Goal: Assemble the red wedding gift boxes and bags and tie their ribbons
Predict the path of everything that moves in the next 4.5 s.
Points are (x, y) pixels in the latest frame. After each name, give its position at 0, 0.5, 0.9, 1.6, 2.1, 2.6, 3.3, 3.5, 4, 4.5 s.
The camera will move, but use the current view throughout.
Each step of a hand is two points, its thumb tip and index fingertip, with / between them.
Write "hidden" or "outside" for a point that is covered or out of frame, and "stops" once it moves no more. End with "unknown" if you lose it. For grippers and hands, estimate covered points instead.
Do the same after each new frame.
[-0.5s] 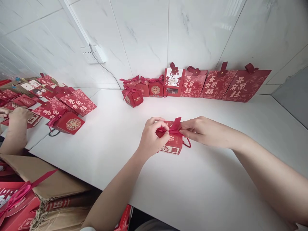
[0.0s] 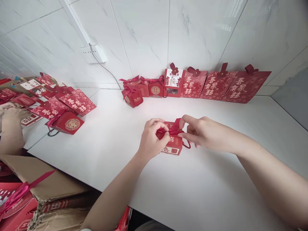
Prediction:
left hand: (165, 133)/(168, 132) (165, 133)/(168, 132) (165, 133)/(168, 133) (165, 134)/(167, 133) (165, 135)/(167, 135) (152, 124)/(154, 123) (154, 126)/(155, 134) (156, 125)/(154, 135) (154, 125)/(155, 134) (152, 124)/(157, 129)
right hand: (182, 135)/(186, 133) (179, 136)/(183, 135) (179, 136)/(184, 139) (175, 138)/(185, 139) (179, 137)/(187, 137) (182, 130)/(183, 127) (181, 132)/(188, 140) (180, 134)/(185, 142) (181, 133)/(188, 141) (183, 134)/(190, 142)

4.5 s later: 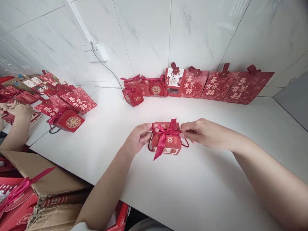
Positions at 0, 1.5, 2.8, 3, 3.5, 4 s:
left hand: (151, 124)/(155, 129) (156, 130)/(156, 131) (154, 135)/(155, 134) (157, 136)/(156, 133) (157, 133)/(149, 136) (152, 126)/(147, 140)

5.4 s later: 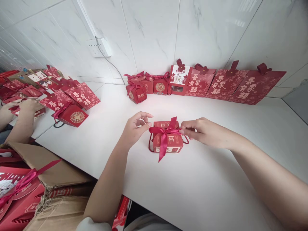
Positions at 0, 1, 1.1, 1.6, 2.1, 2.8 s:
red gift box with ribbon bow: (167, 137) (166, 137) (166, 137) (167, 137) (166, 134) (169, 128)
left hand: (155, 124)/(155, 121) (152, 127)/(153, 127) (149, 121)/(151, 124) (155, 125)/(152, 132) (149, 118)/(151, 120) (158, 121)/(155, 109)
right hand: (180, 131)/(188, 139) (181, 130)/(186, 136) (180, 131)/(187, 136) (180, 131)/(186, 136) (181, 126)/(185, 133) (184, 121)/(191, 129)

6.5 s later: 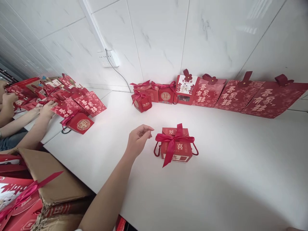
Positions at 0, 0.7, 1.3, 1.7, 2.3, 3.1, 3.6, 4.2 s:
red gift box with ribbon bow: (176, 144) (175, 145) (174, 147) (173, 152) (173, 149) (172, 147) stops
left hand: (150, 132)/(153, 132) (158, 140)/(160, 133) (159, 139)/(159, 141) (153, 140)/(150, 145) (156, 136)/(159, 138) (159, 139)/(155, 137) (158, 139)/(157, 137) (158, 133)/(155, 142)

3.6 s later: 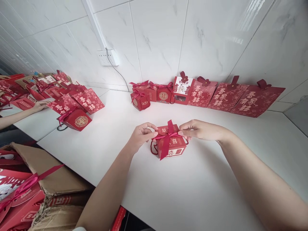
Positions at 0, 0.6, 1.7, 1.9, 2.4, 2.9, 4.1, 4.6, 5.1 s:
red gift box with ribbon bow: (171, 141) (170, 139) (169, 138) (169, 138) (170, 138) (171, 138) (169, 131) (169, 155) (172, 162)
left hand: (158, 133)/(156, 132) (158, 127)/(154, 136) (158, 131)/(151, 138) (153, 126)/(150, 131) (166, 139)/(171, 134) (162, 154)/(156, 116) (164, 144)/(161, 119) (150, 128)/(150, 118) (169, 151)/(165, 151)
right hand: (180, 135)/(186, 141) (181, 131)/(187, 138) (180, 132)/(189, 137) (188, 132)/(193, 137) (195, 128)/(197, 131) (176, 122)/(174, 116) (188, 110)/(182, 111) (184, 127)/(190, 132) (182, 139)/(182, 144)

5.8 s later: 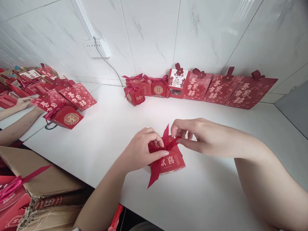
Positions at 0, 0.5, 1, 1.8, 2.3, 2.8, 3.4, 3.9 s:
left hand: (168, 152)/(162, 149) (162, 149)/(162, 151) (162, 150)/(164, 152) (163, 147)/(164, 151) (170, 148)/(166, 149) (171, 148)/(165, 147) (163, 136)/(164, 144) (172, 169)/(173, 133)
right hand: (184, 140)/(179, 142) (172, 135)/(166, 138) (180, 143)/(180, 148) (187, 157)/(196, 165) (186, 144)/(186, 144) (177, 133)/(185, 137) (186, 133)/(183, 134) (182, 134)/(176, 135)

